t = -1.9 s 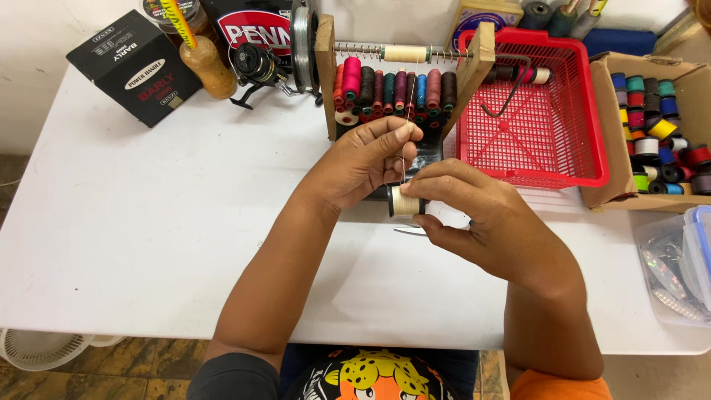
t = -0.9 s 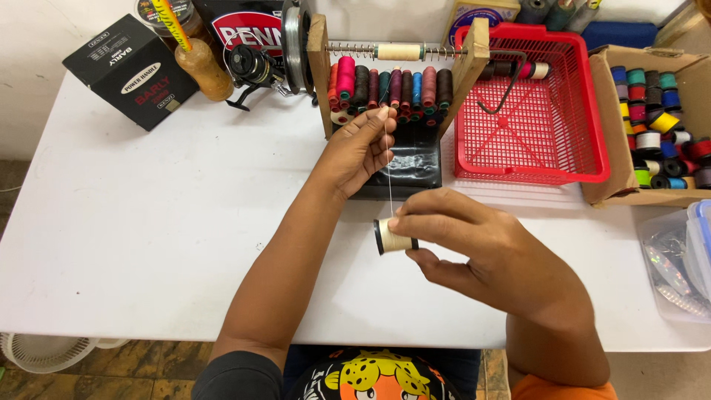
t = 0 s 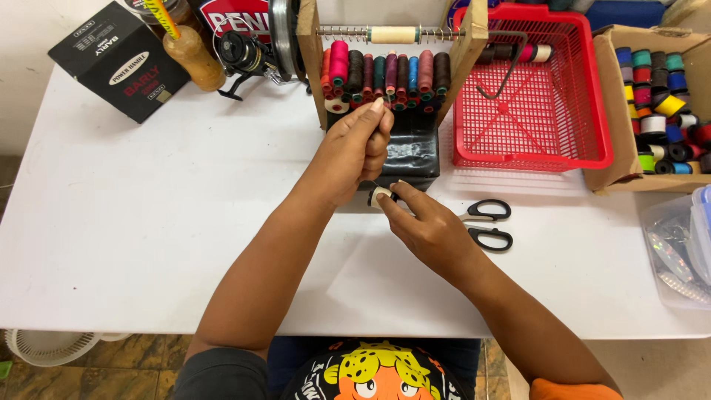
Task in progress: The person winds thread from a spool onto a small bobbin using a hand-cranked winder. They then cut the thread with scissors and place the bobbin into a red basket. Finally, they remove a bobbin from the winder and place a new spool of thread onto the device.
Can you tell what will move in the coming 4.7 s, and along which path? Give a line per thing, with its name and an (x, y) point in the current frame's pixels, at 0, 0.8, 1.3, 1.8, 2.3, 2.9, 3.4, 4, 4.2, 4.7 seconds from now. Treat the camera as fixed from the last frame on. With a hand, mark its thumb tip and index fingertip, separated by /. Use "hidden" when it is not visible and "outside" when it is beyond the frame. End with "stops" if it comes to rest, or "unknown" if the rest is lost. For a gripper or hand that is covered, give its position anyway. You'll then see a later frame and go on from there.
small black spool of cream thread: (381, 198) (401, 184) (386, 198) (377, 205) (379, 204) (376, 218) (366, 239) (369, 253) (367, 256) (359, 265)
black-handled scissors: (467, 221) (467, 221) (467, 221) (467, 221) (467, 221) (467, 221) (467, 221) (454, 220) (452, 221) (453, 246)
left hand: (378, 102)/(389, 129) (407, 98)/(417, 129) (417, 73)/(418, 105) (425, 75)/(425, 109) (409, 97)/(424, 132) (310, 178)/(307, 160) (371, 246)/(373, 221) (372, 264)/(376, 229) (370, 269)/(376, 233) (362, 279)/(370, 237)
right hand: (393, 211)/(380, 200) (406, 197)/(412, 180) (395, 207)/(397, 205) (388, 215)/(388, 218) (386, 217)/(388, 203) (379, 232)/(387, 210) (375, 261)/(377, 235) (497, 237)/(474, 208) (497, 236)/(471, 210) (478, 278)/(456, 252)

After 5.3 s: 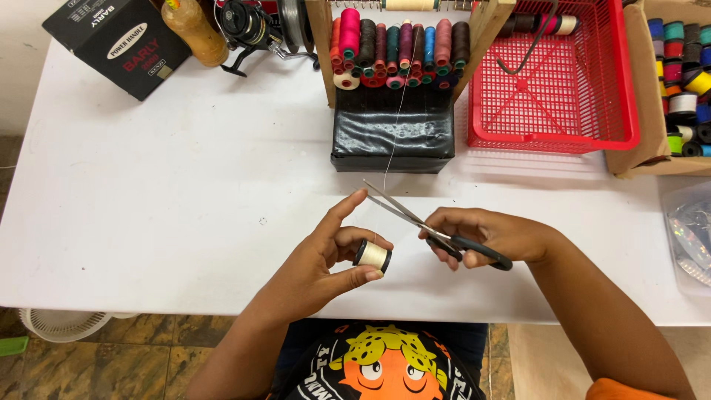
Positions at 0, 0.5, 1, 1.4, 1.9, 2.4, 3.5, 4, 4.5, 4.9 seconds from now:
small black spool of cream thread: (373, 257) (371, 255) (368, 261) (345, 246) (383, 197) (419, 192) (514, 51) hidden hidden hidden
black-handled scissors: (430, 230) (421, 225) (422, 224) (416, 213) (418, 211) (424, 212) stops
left hand: (376, 273)/(365, 191) (374, 271)/(361, 239) (371, 279)/(360, 247) (349, 264)/(337, 232) (393, 213)/(366, 185) (426, 203)/(412, 190) (426, 198)/(412, 153) (425, 194)/(416, 155) (424, 197)/(414, 158) (418, 197)/(408, 160)
right hand: (465, 262)/(422, 241) (437, 255)/(411, 234) (434, 253)/(415, 229) (444, 235)/(426, 209) (435, 229)/(429, 219) (418, 217)/(441, 179) (514, 58)/(524, 50) (494, 41)/(503, 41) (489, 44)/(498, 40) (489, 25)/(507, 18)

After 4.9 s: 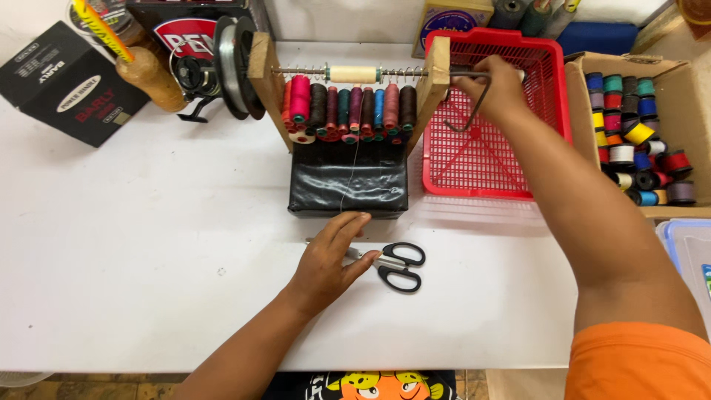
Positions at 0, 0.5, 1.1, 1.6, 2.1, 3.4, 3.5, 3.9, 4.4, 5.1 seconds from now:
metal crank rod: (484, 76) (484, 76) (485, 81) (482, 81) (501, 84) stops
long cream thread bobbin with green ends: (352, 74) (352, 74) (372, 72) (372, 71) (376, 78) (369, 78) (373, 77) (375, 75) stops
left hand: (377, 252)/(367, 217) (378, 227)/(362, 190) (417, 136)/(393, 69) (419, 127)/(393, 48) (366, 56)/outside (334, 94)/(354, 75) (339, 93)/(358, 78) (344, 74)/(356, 65) (350, 101)/(373, 57) (352, 73)/(361, 69)
right hand: (454, 79)/(472, 73) (580, 63)/(574, 61) (490, 92)/(483, 67) (491, 88)/(480, 68) (435, 124)/(429, 117) (361, 138)/(358, 135) (361, 139)/(359, 136) (362, 141)/(361, 139) (368, 142)/(366, 139) (376, 138)/(374, 133)

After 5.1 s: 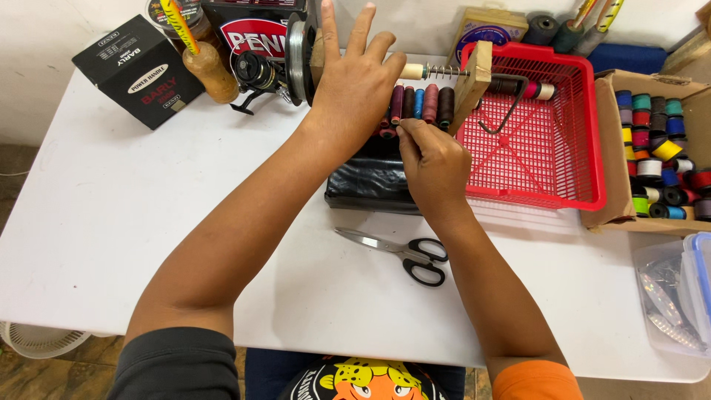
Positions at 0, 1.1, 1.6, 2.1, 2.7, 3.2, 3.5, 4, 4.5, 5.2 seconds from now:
large black fishing line spool: (298, 61) (298, 61) (298, 61) (298, 61) (298, 61) (298, 61) (298, 61) (289, 52) (245, 51) (277, 150)
left hand: (383, 71)/(391, 67) (383, 72)/(395, 65) (383, 81)/(398, 64) (389, 69)/(399, 49) (384, 74)/(390, 41) (399, 87)/(407, 4) (271, 48)/(257, 27) (296, 88)/(283, 83) (257, 85)/(244, 80) (264, 177)/(270, 164)
right hand: (403, 129)/(401, 125) (402, 128)/(401, 125) (399, 131)/(399, 128) (402, 130)/(402, 128) (406, 134)/(405, 132) (412, 135)/(410, 135) (462, 112)/(458, 116) (530, 100)/(520, 110) (557, 95)/(545, 109) (580, 92)/(568, 108)

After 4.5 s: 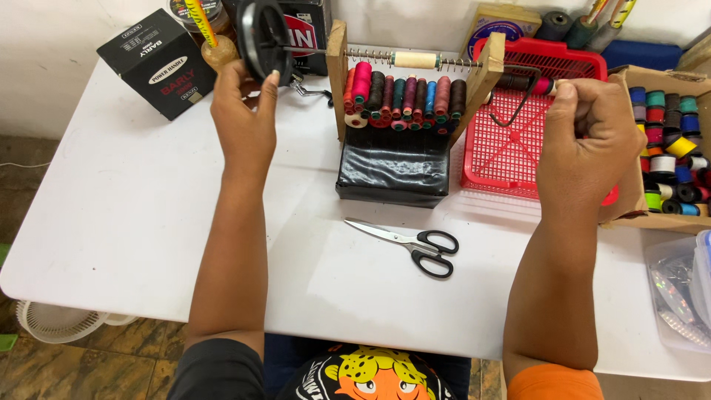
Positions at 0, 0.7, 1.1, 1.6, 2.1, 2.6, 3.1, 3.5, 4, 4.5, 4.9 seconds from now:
large black fishing line spool: (264, 42) (290, 143) (290, 142) (315, 130) stops
metal crank rod: (532, 70) (532, 70) (532, 70) (532, 70) (522, 72) (555, 71) (595, 76) (620, 77) (634, 78) (652, 84) (648, 85)
metal spring with washer: (369, 54) (369, 54) (369, 54) (369, 54) (380, 64) (384, 64) (386, 63) (386, 64) (387, 65) (386, 62) (386, 48)
left hand: (274, 75)/(262, 70) (277, 169)/(283, 156) (278, 176)/(286, 153) (342, 94)/(338, 74) (385, 86)/(383, 39) (394, 77)/(382, 60) (393, 79)/(384, 58) (395, 78)/(382, 61) (393, 76)/(386, 57) (395, 75)/(383, 56) (399, 53)/(389, 41)
right hand: (569, 85)/(557, 99) (592, 83)/(581, 99) (566, 87)/(558, 93) (539, 74)/(545, 60) (526, 71)/(514, 85) (543, 74)/(533, 77) (577, 77)/(571, 77) (606, 76)/(604, 79) (626, 77)/(619, 76) (644, 82)/(632, 87) (640, 81)/(634, 91)

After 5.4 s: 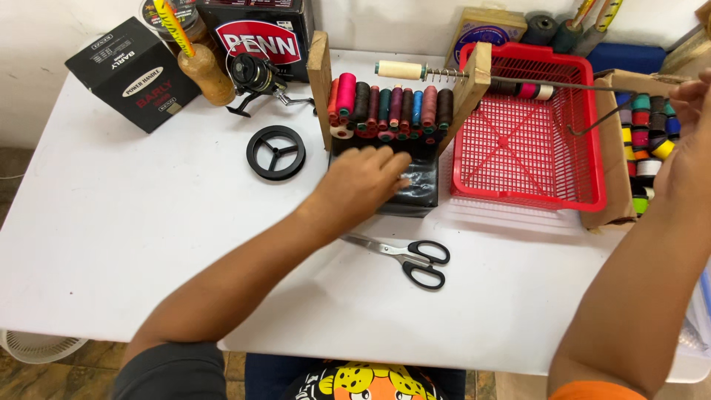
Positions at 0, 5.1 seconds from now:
left hand: (409, 181)/(403, 165) (389, 189)/(386, 163)

